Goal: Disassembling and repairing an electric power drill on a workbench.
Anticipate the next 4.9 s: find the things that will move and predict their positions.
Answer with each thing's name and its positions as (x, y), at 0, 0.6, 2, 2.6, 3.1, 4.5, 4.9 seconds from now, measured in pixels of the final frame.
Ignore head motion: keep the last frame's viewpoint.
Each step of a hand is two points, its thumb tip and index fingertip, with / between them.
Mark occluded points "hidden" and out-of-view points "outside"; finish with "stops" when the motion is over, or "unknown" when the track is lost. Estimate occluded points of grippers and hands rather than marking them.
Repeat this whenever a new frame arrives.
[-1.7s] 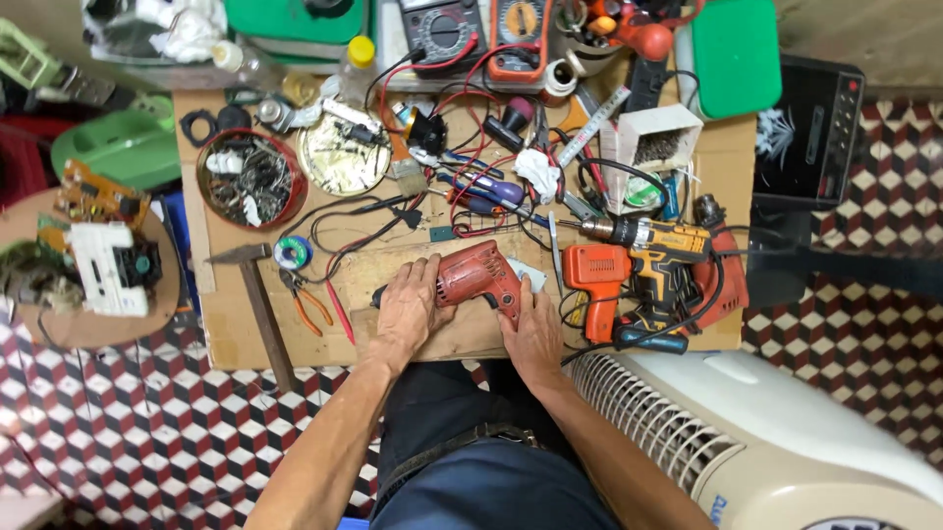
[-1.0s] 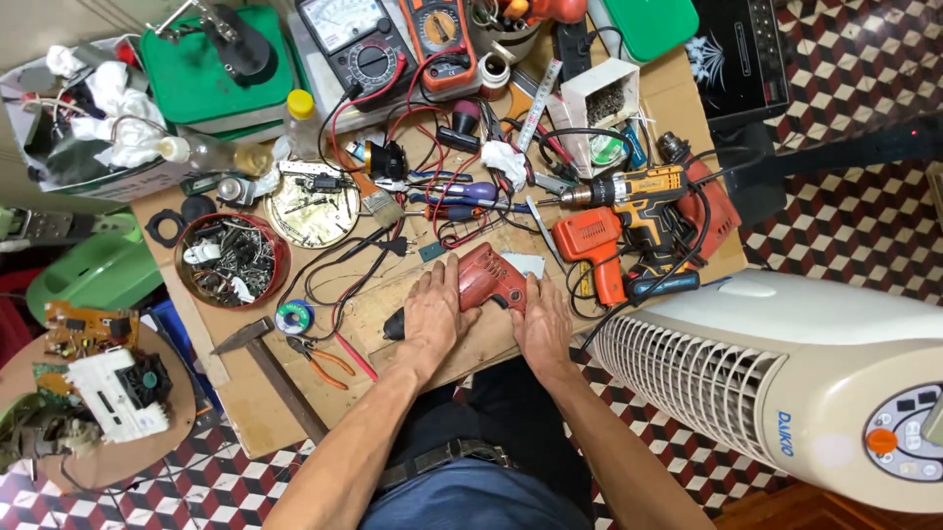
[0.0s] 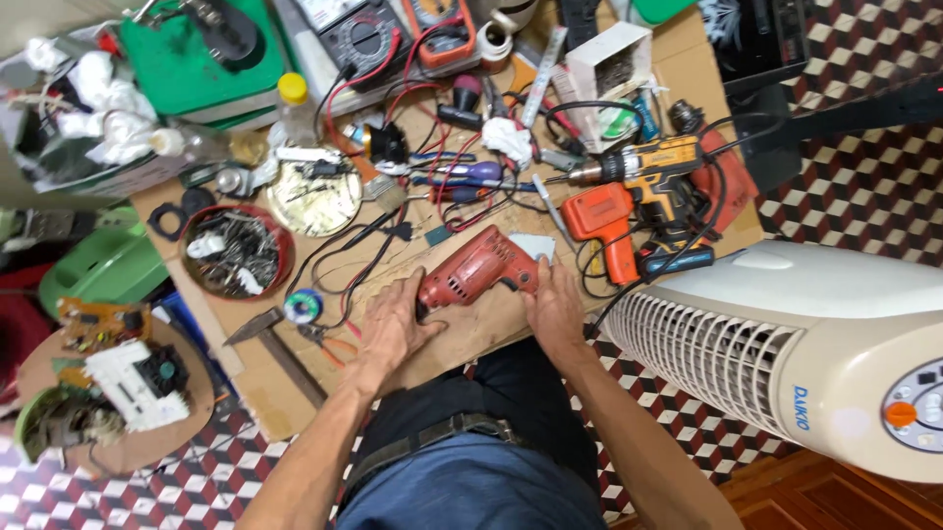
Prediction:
red corded electric drill: (474, 266) (476, 272) (484, 262) (494, 318) (500, 331) (482, 270) (488, 268)
left hand: (443, 329)/(418, 268) (445, 316)/(428, 278) (482, 285)/(465, 261) (490, 343)/(482, 300) (495, 363)/(490, 320) (478, 280)/(457, 246) (473, 275)/(463, 246)
right hand: (525, 296)/(544, 257) (524, 300)/(547, 261) (521, 300)/(541, 261) (529, 331)/(546, 301) (534, 336)/(550, 311) (651, 249)/(647, 244) (676, 196)/(685, 184)

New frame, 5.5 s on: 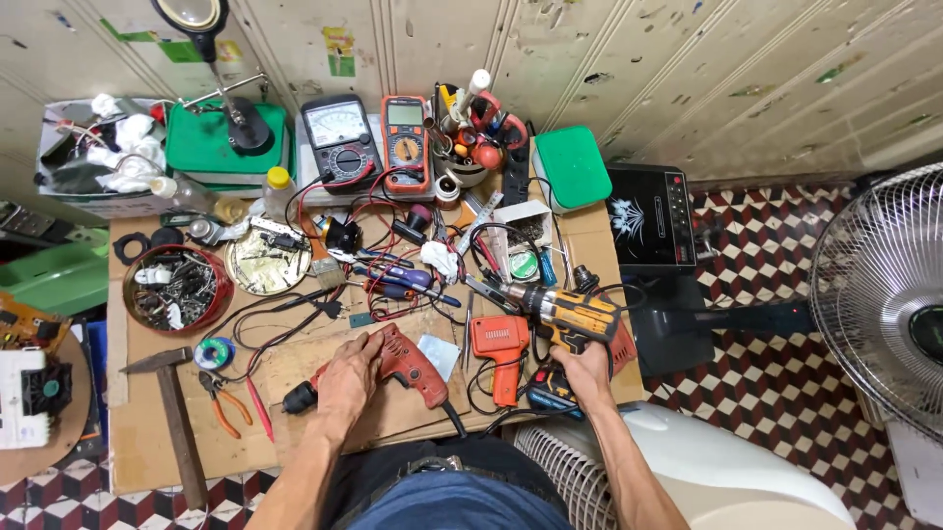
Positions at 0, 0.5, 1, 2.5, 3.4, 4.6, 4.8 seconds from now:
yellow and black cordless drill: (578, 315) (755, 229) (518, 360) (426, 373) (424, 367) stops
left hand: (378, 358)/(379, 334) (377, 363)/(378, 338) (378, 377)/(362, 327) stops
right hand: (552, 351)/(557, 329) (647, 236)/(654, 183) (491, 389)/(500, 366) (423, 415)/(436, 395) (425, 402)/(438, 380) (425, 399)/(436, 367) (425, 401)/(440, 374)

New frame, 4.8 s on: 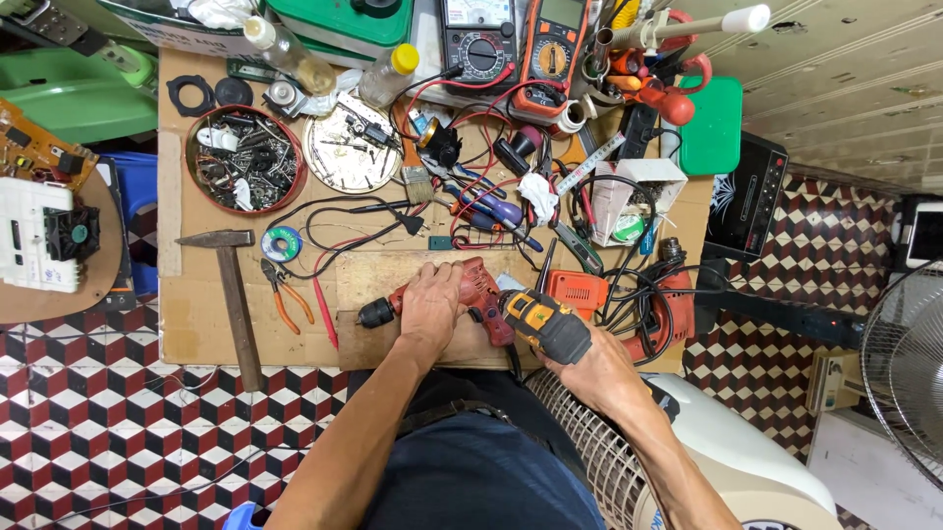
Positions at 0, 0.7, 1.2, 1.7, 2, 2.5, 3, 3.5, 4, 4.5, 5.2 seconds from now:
yellow and black cordless drill: (542, 324) (547, 321) (547, 359) (485, 383) (483, 377) (465, 364) (453, 362) stops
left hand: (465, 311)/(457, 266) (466, 310)/(458, 259) (408, 318)/(417, 270) (417, 323)/(413, 263) (405, 329)/(406, 311) (414, 290)/(420, 295) stops
right hand: (541, 357)/(554, 331) (538, 358)/(554, 336) (525, 397)/(536, 368) (458, 417)/(471, 391) (460, 412)/(473, 390) (445, 403)/(460, 377) (442, 404)/(461, 372) (444, 402)/(461, 365) (445, 398)/(459, 353) (446, 392)/(461, 331) (451, 397)/(462, 328)

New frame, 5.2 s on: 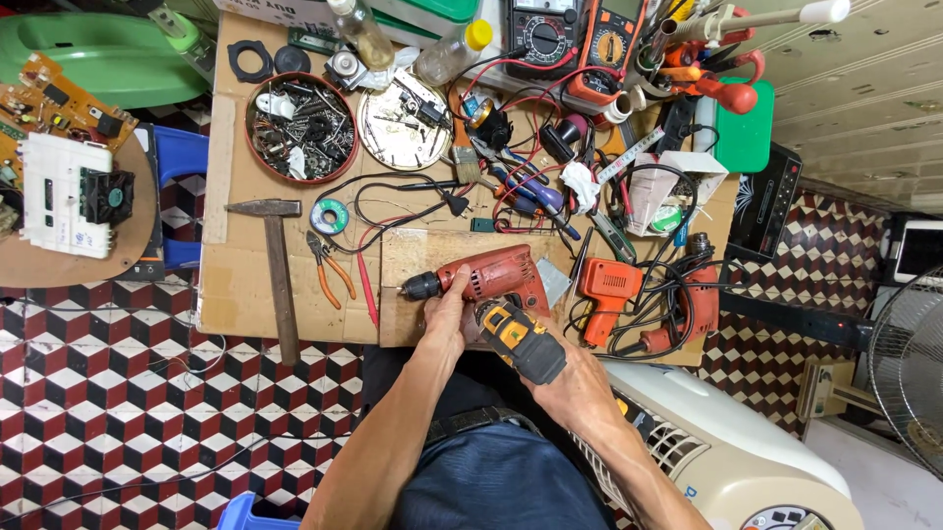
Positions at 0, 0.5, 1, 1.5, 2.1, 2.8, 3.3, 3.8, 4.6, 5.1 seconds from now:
yellow and black cordless drill: (519, 339) (520, 340) (493, 370) (560, 351) (577, 367) (581, 362) (609, 341) (627, 355) (600, 385) (605, 396)
left hand: (465, 268)/(462, 276) (464, 269)/(467, 277) (476, 270)/(475, 280) (471, 298)/(466, 301) (438, 294)/(441, 261) (501, 225)/(504, 218) (496, 206)/(498, 206) (527, 207)/(519, 201) (453, 204)/(466, 194) (451, 219)/(462, 207)
right hand: (521, 376)/(530, 309) (521, 376)/(531, 316) (519, 401)/(517, 324) (550, 392)/(565, 353) (545, 393)/(557, 367) (546, 379)/(554, 362) (577, 353)/(580, 345) (585, 373)/(593, 353) (539, 403)/(542, 365) (539, 417)/(544, 382)

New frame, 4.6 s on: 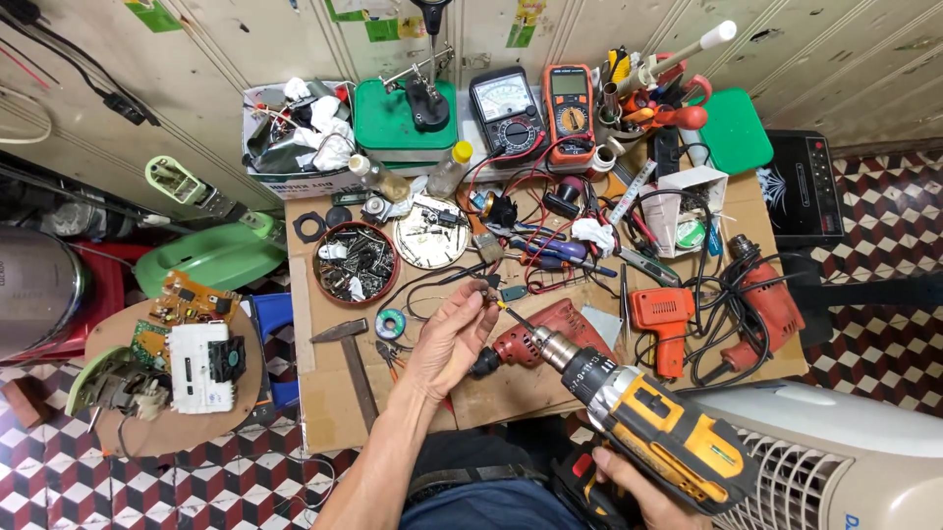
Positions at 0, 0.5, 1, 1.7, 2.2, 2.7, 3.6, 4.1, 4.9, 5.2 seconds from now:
red corded electric drill: (542, 327) (542, 327) (542, 327) (542, 327) (547, 340) (550, 340) stops
yellow and black cordless drill: (656, 424) (663, 434) (593, 459) (555, 437) (558, 402) (548, 399) (560, 386) (554, 377) (567, 374) (624, 391)
left hand: (474, 298)/(483, 287) (476, 310)/(484, 297) (491, 339)/(494, 339) (504, 368)/(510, 362) (494, 366)/(482, 336) (519, 369)/(504, 358) (516, 371)/(501, 354) (522, 374)/(504, 351) (517, 374)/(504, 355) (530, 381)/(504, 357)
right hand: (602, 455)/(596, 417) (604, 469)/(602, 434) (583, 487)/(596, 416) (561, 471)/(571, 395) (561, 445)/(569, 380) (550, 439)/(554, 375) (566, 425)/(571, 379) (574, 410)/(552, 338) (597, 402)/(556, 330) (619, 434)/(618, 397)

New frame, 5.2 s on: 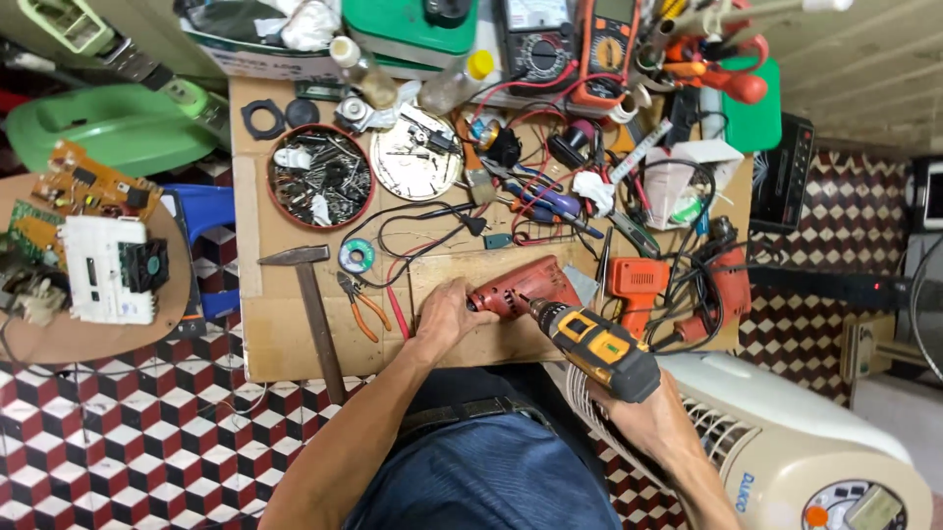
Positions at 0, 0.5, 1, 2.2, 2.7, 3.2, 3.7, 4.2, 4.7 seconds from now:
yellow and black cordless drill: (598, 347) (562, 350) (538, 325) (536, 319) (527, 322) (530, 321) (533, 320) stops
left hand: (494, 320)/(469, 293) (486, 317)/(465, 288) (484, 311)/(468, 291) (491, 319)/(468, 293) (483, 310)/(468, 291) (459, 297)/(465, 294) (463, 305)/(461, 293) (468, 310)/(460, 291) (482, 310)/(462, 289)
right hand: (587, 388)/(590, 352) (536, 386)/(541, 365) (512, 360)/(535, 305) (535, 360)/(545, 314) (517, 356)/(530, 294) (516, 361)/(533, 334) (513, 362)/(520, 330) (515, 357)/(525, 332) (517, 353)/(528, 321)

